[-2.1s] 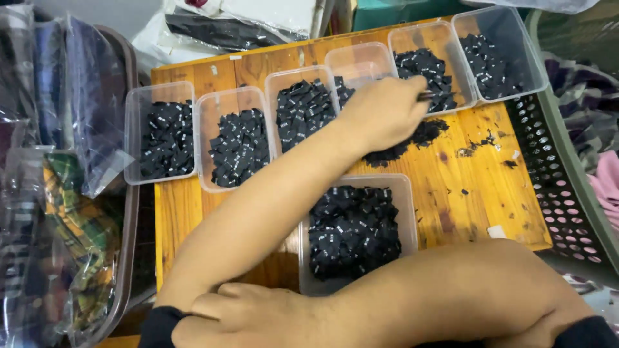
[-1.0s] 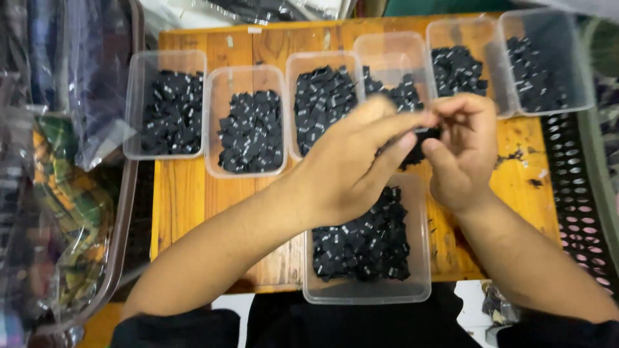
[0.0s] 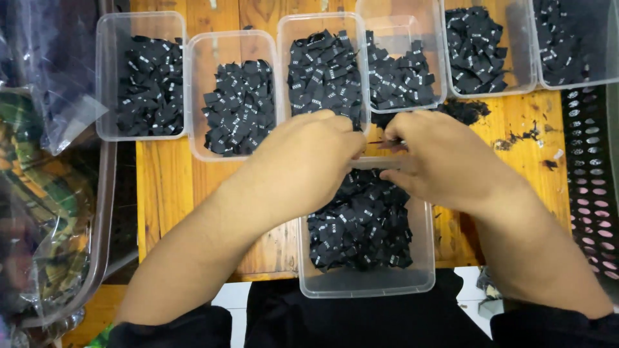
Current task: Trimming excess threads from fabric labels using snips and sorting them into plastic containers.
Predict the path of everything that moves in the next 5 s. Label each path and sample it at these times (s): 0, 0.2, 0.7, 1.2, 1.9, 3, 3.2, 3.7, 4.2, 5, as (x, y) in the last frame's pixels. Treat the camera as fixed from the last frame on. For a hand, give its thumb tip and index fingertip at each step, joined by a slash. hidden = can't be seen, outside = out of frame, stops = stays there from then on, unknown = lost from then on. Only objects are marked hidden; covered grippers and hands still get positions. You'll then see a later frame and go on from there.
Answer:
black thread snips: (389, 145) (380, 138) (398, 135) (381, 138) (443, 111) (455, 119) (449, 113) (449, 117) (459, 113) (444, 114)
small black fabric label: hidden hidden hidden hidden hidden hidden hidden hidden (417, 178) (380, 123)
left hand: (335, 161)/(338, 165) (339, 155)/(340, 165) (356, 168)/(366, 157) (329, 159)/(361, 170) (335, 200)/(339, 215) (354, 201)/(362, 212) (356, 198)/(363, 206) (360, 197)/(378, 199) (412, 179)/(415, 176) (392, 140)/(381, 131)
right hand: (387, 175)/(391, 145) (383, 175)/(388, 145) (391, 170)/(395, 151) (386, 171)/(387, 144) (420, 105)/(423, 105) (426, 113)/(416, 111) (422, 111)/(411, 111) (422, 111)/(410, 111) (426, 111)/(413, 114) (402, 122)/(401, 121)

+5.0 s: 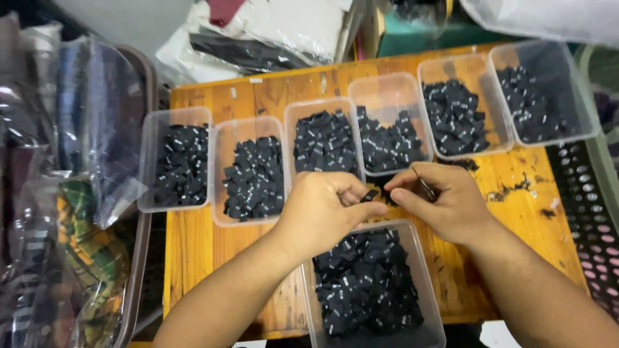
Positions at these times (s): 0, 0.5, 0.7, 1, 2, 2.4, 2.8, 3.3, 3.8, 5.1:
black thread snips: (426, 186) (422, 178) (416, 173) (408, 179) (414, 171) (416, 170) (416, 169) (413, 171) (418, 177) (406, 183)
clear rectangular tub full of black labels: (322, 142) (324, 150) (327, 152) (329, 161) (322, 136) stops
clear rectangular tub partly filled with black labels: (249, 171) (249, 171) (249, 171) (249, 171) (248, 148) stops
small black fabric label: (369, 195) (346, 201) (350, 202) hidden hidden hidden hidden hidden (388, 182) (386, 176)
left hand: (381, 210)/(371, 202) (373, 205)/(378, 192) (363, 207)/(372, 196) (325, 225)/(327, 213) (270, 194)/(286, 166) (279, 199)/(258, 131) (245, 215)/(229, 153) (283, 190)/(278, 160) (378, 189)/(383, 180) (376, 182)/(381, 174)
right hand: (390, 192)/(390, 191) (394, 182)/(394, 185) (395, 178)/(392, 186) (396, 188)/(396, 199) (401, 171)/(408, 181) (402, 170)/(408, 179) (401, 170)/(409, 178) (397, 169)/(402, 176) (397, 179)/(395, 180) (411, 184)/(392, 184)

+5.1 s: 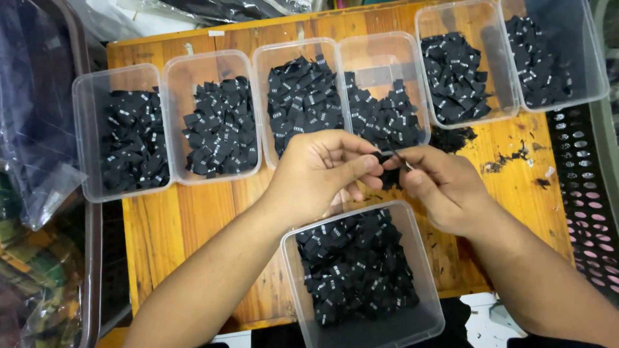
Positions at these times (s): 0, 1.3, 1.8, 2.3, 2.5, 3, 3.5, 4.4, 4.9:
black thread snips: (406, 163) (410, 200) (411, 201) (408, 194) (412, 193) (410, 198) (410, 199) (443, 192) (453, 168)
small black fabric label: (383, 156) (398, 199) (400, 200) (399, 196) (401, 197) (399, 200) (399, 200) (403, 204) (415, 181)
left hand: (373, 164)/(379, 154) (393, 208)/(394, 200) (393, 209)/(395, 201) (394, 206)/(398, 204) (394, 206)/(399, 204) (395, 210)/(399, 204) (395, 210)/(399, 207) (391, 213)/(401, 176) (368, 197)/(395, 177)
right hand: (413, 165)/(389, 164) (415, 211)/(398, 197) (415, 214)/(400, 202) (418, 207)/(408, 202) (423, 205)/(412, 199) (415, 210)/(401, 201) (413, 211)/(403, 203) (412, 197)/(414, 199) (423, 171)/(425, 177)

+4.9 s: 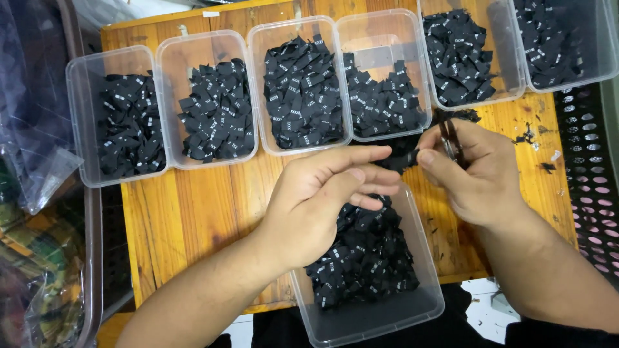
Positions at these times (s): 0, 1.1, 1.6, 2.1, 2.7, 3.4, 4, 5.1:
black thread snips: (451, 143) (433, 127) (425, 135) (425, 136) (430, 140) (439, 174) (426, 196) (434, 206)
small black fabric label: hidden hidden hidden hidden (394, 231) (393, 205) (389, 192) (398, 209)
left hand: (361, 170)/(390, 151) (343, 238)/(355, 245) (351, 226)/(361, 234) (355, 224)/(358, 234) (389, 238)/(385, 240) (393, 212)/(384, 227) (389, 199)/(383, 205) (405, 221)/(413, 207)
right hand: (420, 147)/(422, 154) (419, 123)/(412, 99) (411, 132)/(406, 109) (410, 133)/(405, 111) (413, 143)/(404, 114) (410, 186)/(398, 172) (395, 213)/(403, 210) (412, 220)/(424, 218)

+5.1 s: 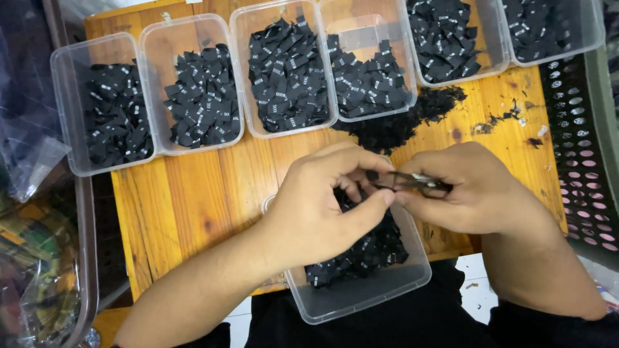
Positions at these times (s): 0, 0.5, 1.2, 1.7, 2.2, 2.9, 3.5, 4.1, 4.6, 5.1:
black thread snips: (418, 182) (427, 167) (440, 188) (428, 188) (427, 189) (424, 188) (426, 188) (464, 184) (480, 174) (473, 185)
small black fabric label: (379, 182) (391, 176) (392, 173) (421, 170) (423, 168) (419, 168) (424, 170) (429, 186) (433, 181) (421, 194)
left hand: (386, 194)/(394, 180) (385, 179)/(389, 175) (385, 176)/(392, 168) (414, 174)/(423, 166) (422, 172)/(427, 169) (417, 171)/(424, 170) (423, 173)/(426, 175) (428, 189)/(428, 179) (433, 189)/(427, 180) (423, 201)/(417, 201)
right hand: (397, 196)/(409, 194) (395, 193)/(409, 168) (454, 185)/(418, 201) (440, 196)/(417, 214) (439, 192)/(418, 212) (435, 189)/(417, 213) (434, 191)/(419, 214) (447, 199)/(425, 189) (449, 185)/(438, 183) (437, 195)/(426, 185)

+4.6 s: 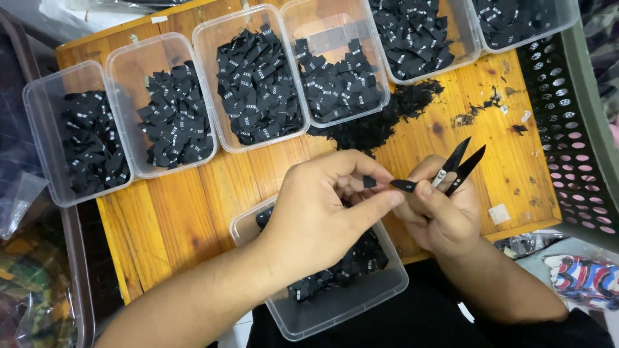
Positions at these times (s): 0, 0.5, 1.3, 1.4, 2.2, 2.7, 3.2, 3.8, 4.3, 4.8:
black thread snips: (451, 174) (446, 184) (442, 179) (440, 184) (400, 203) (389, 202) stops
small black fabric label: (402, 186) (393, 199) (397, 203) (395, 202) (374, 198) stops
left hand: (399, 195)/(392, 186) (392, 208)/(386, 208) (391, 207)/(382, 223) (389, 210)/(378, 225) (372, 204)/(378, 208) (371, 200)/(379, 203) (369, 202)/(372, 211) (370, 202)/(373, 214) (372, 204)/(373, 209) (374, 205)/(374, 207)
right hand: (421, 186)/(410, 186) (411, 198)/(400, 187) (413, 193)/(396, 189) (404, 198)/(398, 195) (411, 210)/(391, 219) (397, 215)/(385, 220) (392, 216)/(381, 220) stops

